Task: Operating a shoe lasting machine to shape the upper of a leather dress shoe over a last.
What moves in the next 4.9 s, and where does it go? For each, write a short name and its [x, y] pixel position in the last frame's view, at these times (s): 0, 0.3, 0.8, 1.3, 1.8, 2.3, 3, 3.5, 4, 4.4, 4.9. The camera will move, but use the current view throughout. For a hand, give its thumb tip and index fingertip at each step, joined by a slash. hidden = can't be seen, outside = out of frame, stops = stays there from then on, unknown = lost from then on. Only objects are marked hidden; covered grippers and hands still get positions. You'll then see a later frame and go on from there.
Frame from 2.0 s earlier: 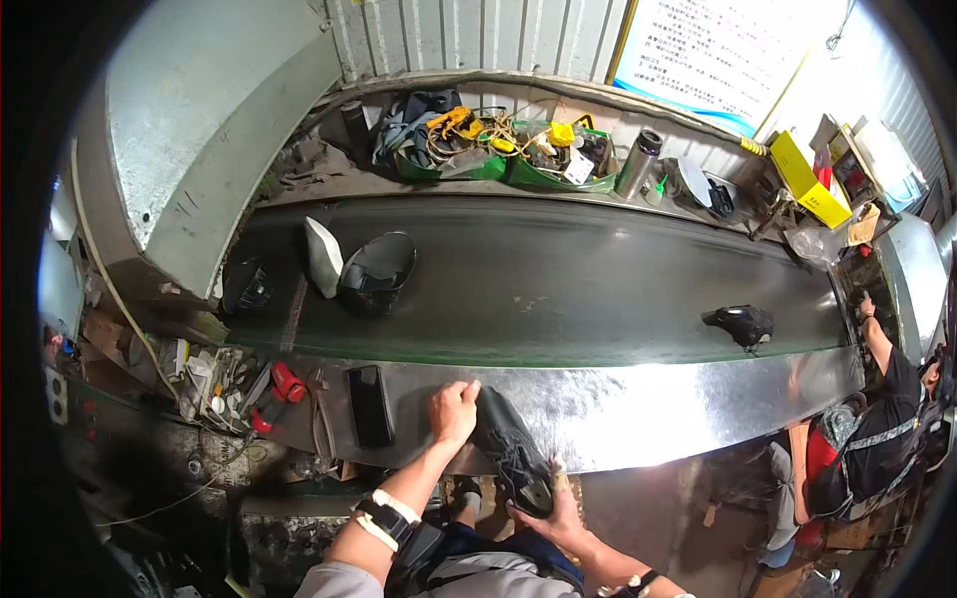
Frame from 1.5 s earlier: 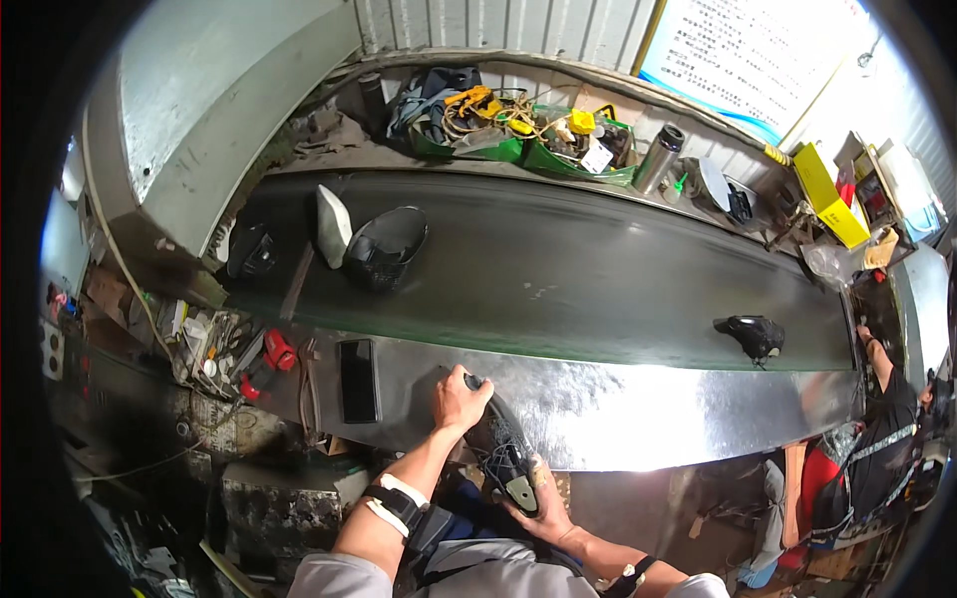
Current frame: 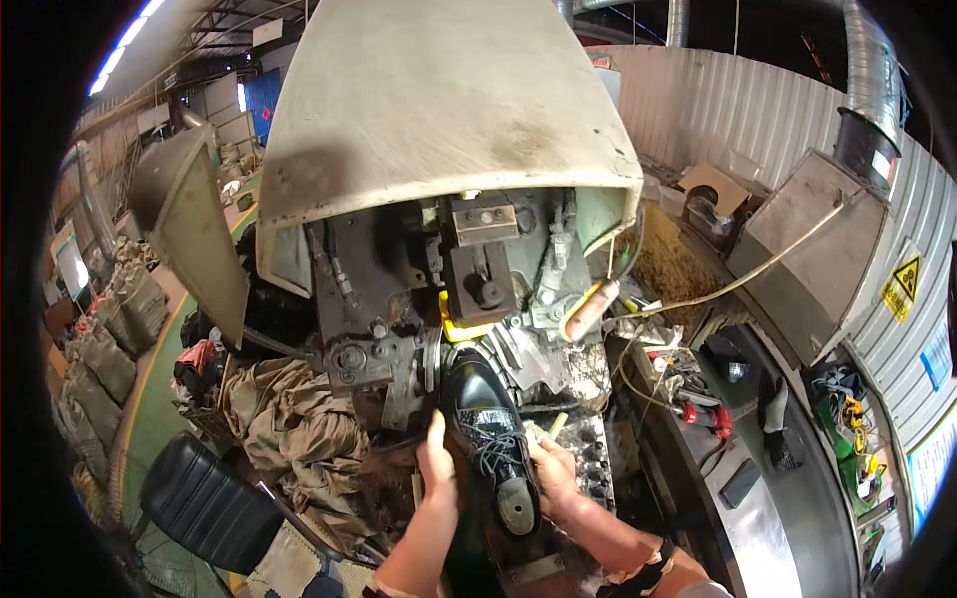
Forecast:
black leather shoe on a last: [492, 441] [479, 417] [475, 415] [481, 418] [481, 430] [495, 423] stops
black leather shoe upper: [781, 446] [781, 446] [781, 446] [781, 446] [781, 446] [781, 446] [781, 446] [811, 481] [777, 569] [781, 575] [808, 579]
green shoe last with white insole: [775, 407] [775, 407] [775, 407] [775, 407] [775, 407] [775, 407] [775, 407] [775, 407] [780, 417] [787, 439] [818, 540]
left hand: [441, 415]/[463, 413] [452, 430]/[472, 429] [451, 435]/[460, 448] [456, 442]/[467, 458] [451, 444]/[465, 456] [416, 507]/[424, 496] [659, 534]/[644, 526] [690, 517]/[683, 514] [768, 442]/[755, 418] [758, 454]/[768, 423] [765, 574]/[773, 572]
right hand: [527, 437]/[519, 428] [517, 415]/[511, 414] [516, 415]/[510, 415] [522, 427]/[514, 422] [518, 429]/[504, 440] [670, 476]/[660, 479] [762, 490]/[758, 509] [801, 497]/[801, 505] outside outside outside

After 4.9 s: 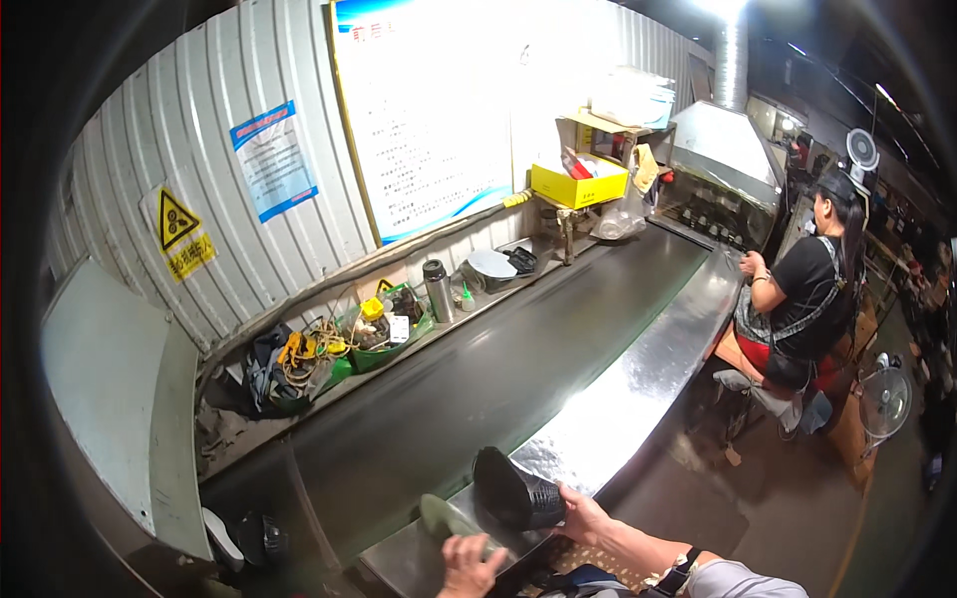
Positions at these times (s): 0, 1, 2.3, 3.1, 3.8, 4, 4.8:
black leather shoe upper: [517, 492] [485, 535] outside hidden hidden hidden hidden
green shoe last with white insole: [453, 526] hidden outside hidden hidden hidden hidden
left hand: [501, 551]/[498, 542] [441, 508]/[439, 512] outside unknown
right hand: [558, 485]/[542, 492] [524, 576]/[524, 532] outside unknown

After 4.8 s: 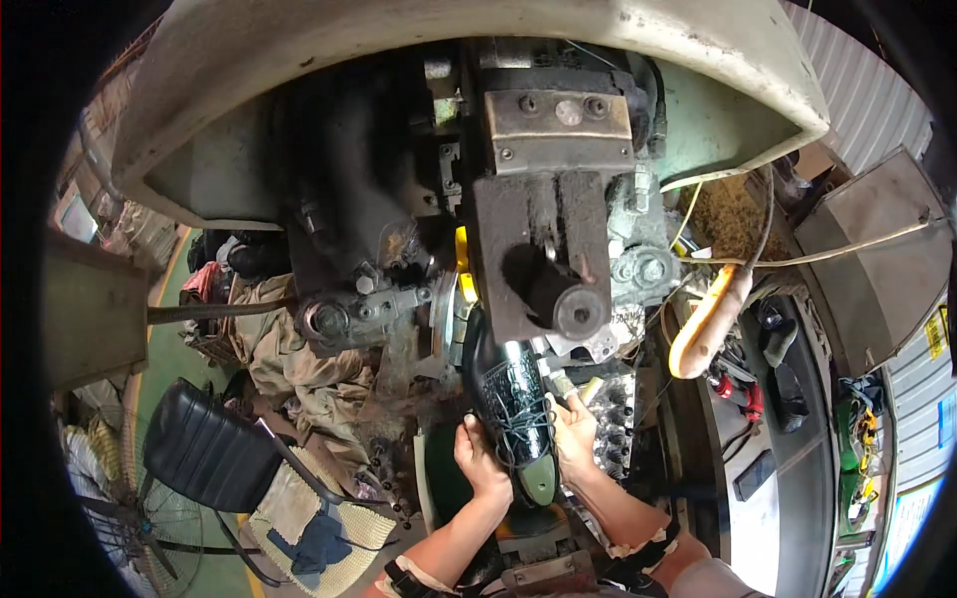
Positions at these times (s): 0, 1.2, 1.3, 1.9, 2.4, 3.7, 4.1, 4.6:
black leather shoe on a last: hidden hidden hidden outside [718, 567] outside stops
black leather shoe upper: [511, 401] [536, 416] stops
black leather shoe upper: [790, 398] [790, 398] [790, 398] [790, 398] [790, 398] [800, 417] [783, 557] [767, 570]
green shoe last with white insole: [779, 341] [779, 341] [779, 341] [779, 341] [779, 341] [779, 341] [779, 341] [789, 423]
left hand: [466, 419]/[481, 420] [494, 566]/[485, 566] [499, 581]/[484, 576] [319, 517]/[325, 475] [643, 454]/[654, 448] [779, 435]/[788, 405] [808, 506]/[807, 503] [758, 385]/[762, 360]
right hand: [547, 395]/[553, 381] [658, 439]/[653, 432] [653, 441]/[649, 432] outside/[543, 584] outside/[737, 549] [736, 579]/[749, 571] [766, 574]/[742, 584] [740, 593]/outside

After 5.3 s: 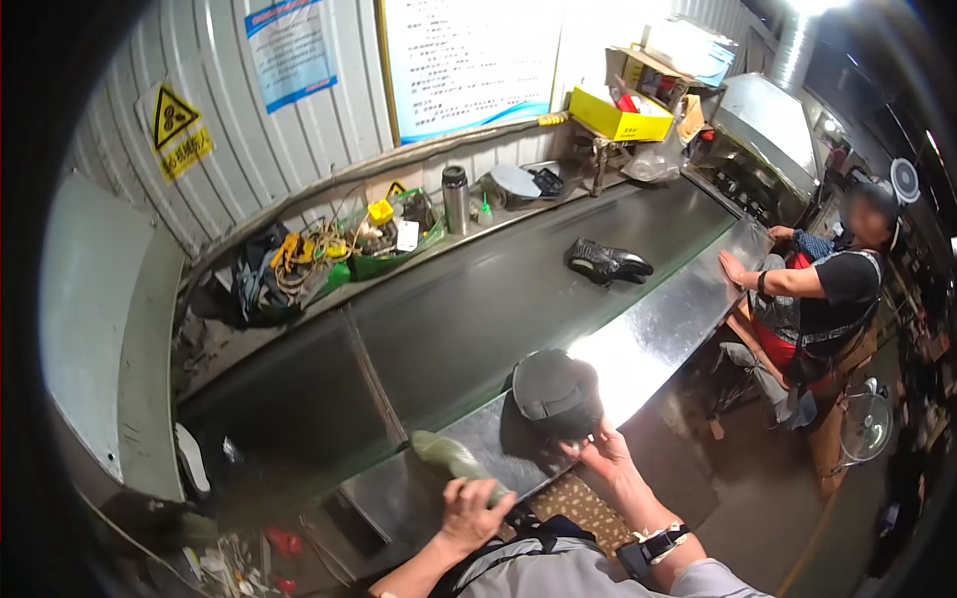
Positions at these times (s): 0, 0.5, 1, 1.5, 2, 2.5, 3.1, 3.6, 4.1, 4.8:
black leather shoe upper: [558, 395] [533, 457] [478, 477] [491, 487] [467, 540] outside hidden hidden hidden hidden
green shoe last with white insole: [456, 463] [492, 487] [519, 506] [532, 510] [528, 557] outside hidden hidden hidden hidden
left hand: [498, 508]/[512, 498] [438, 444]/[470, 444] [426, 441]/[422, 443] [454, 447]/[432, 451] [406, 495]/[402, 505] outside unknown
right hand: [599, 416]/[589, 409] [580, 475]/[575, 452] [520, 530]/[523, 484] [533, 525]/[526, 485] [477, 496]/[480, 482] outside unknown

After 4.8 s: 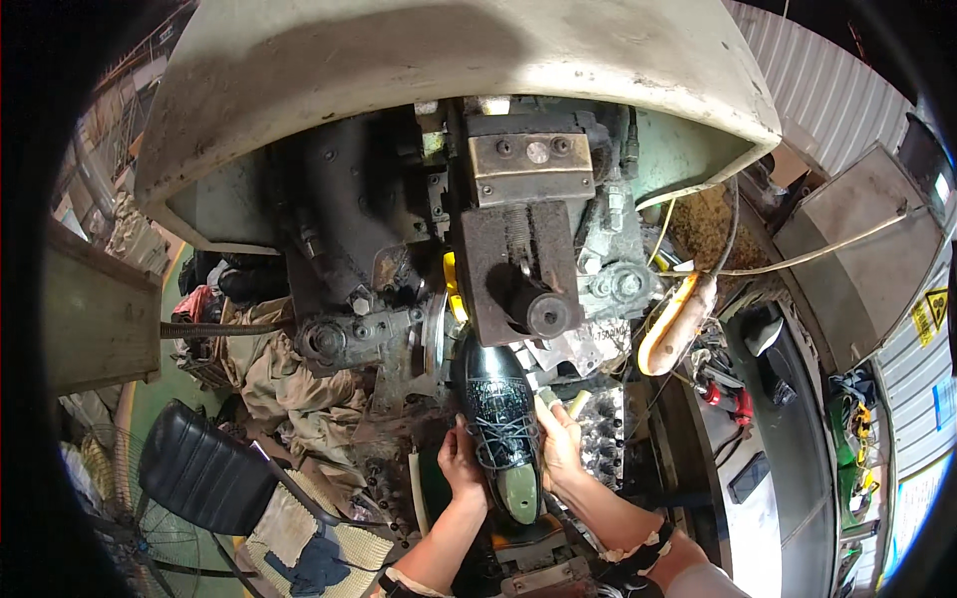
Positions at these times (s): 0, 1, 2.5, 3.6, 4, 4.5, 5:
black leather shoe upper: hidden hidden outside [853, 555] [854, 553] [800, 594] outside
green shoe last with white insole: hidden hidden outside [874, 562] [868, 567] [831, 596] hidden
left hand: [457, 419]/[471, 428] [384, 480]/[373, 467] [411, 510]/[441, 482] [833, 550]/[835, 536] [835, 547]/[835, 537] [806, 559]/[818, 546] unknown
right hand: [539, 399]/[537, 397] [609, 446]/[608, 440] outside/[620, 572] [847, 536]/[855, 528] [837, 554]/[842, 543] [818, 592]/[817, 592] outside

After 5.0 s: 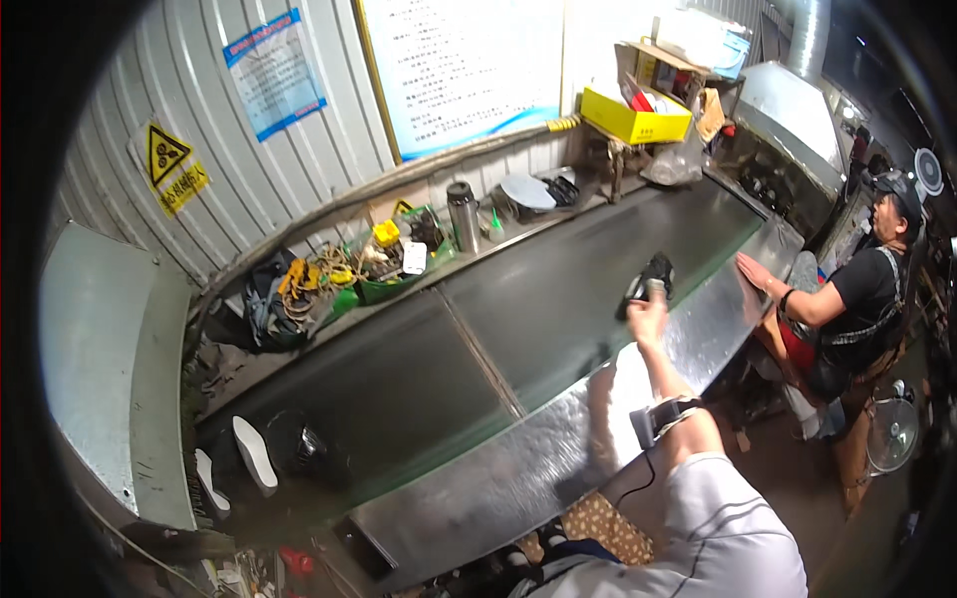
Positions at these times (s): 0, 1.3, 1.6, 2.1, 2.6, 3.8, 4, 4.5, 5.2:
black leather shoe upper: [648, 287] [686, 281] [686, 281] hidden hidden hidden hidden hidden hidden
black leather shoe upper: hidden [502, 535] [558, 468] [628, 274] [640, 270] stops
green shoe last with white insole: hidden [492, 549] [554, 477] hidden hidden hidden hidden hidden hidden
black leather shoe upper: [301, 444] [301, 444] [301, 444] [301, 444] [320, 427] [496, 451] [537, 432] [525, 474] [479, 527]
green shoe last with white insole: [254, 454] [254, 454] [254, 454] [254, 454] [254, 454] [403, 479] [453, 480] [459, 499] [441, 492]
right hand: [632, 308]/[644, 288] [539, 519]/[533, 442] [592, 409]/[597, 365] [590, 317]/[591, 311] [501, 479]/[501, 443] [533, 466]/[516, 467] [571, 446]/[563, 440] [557, 527]/[560, 483] [504, 571]/[525, 545]

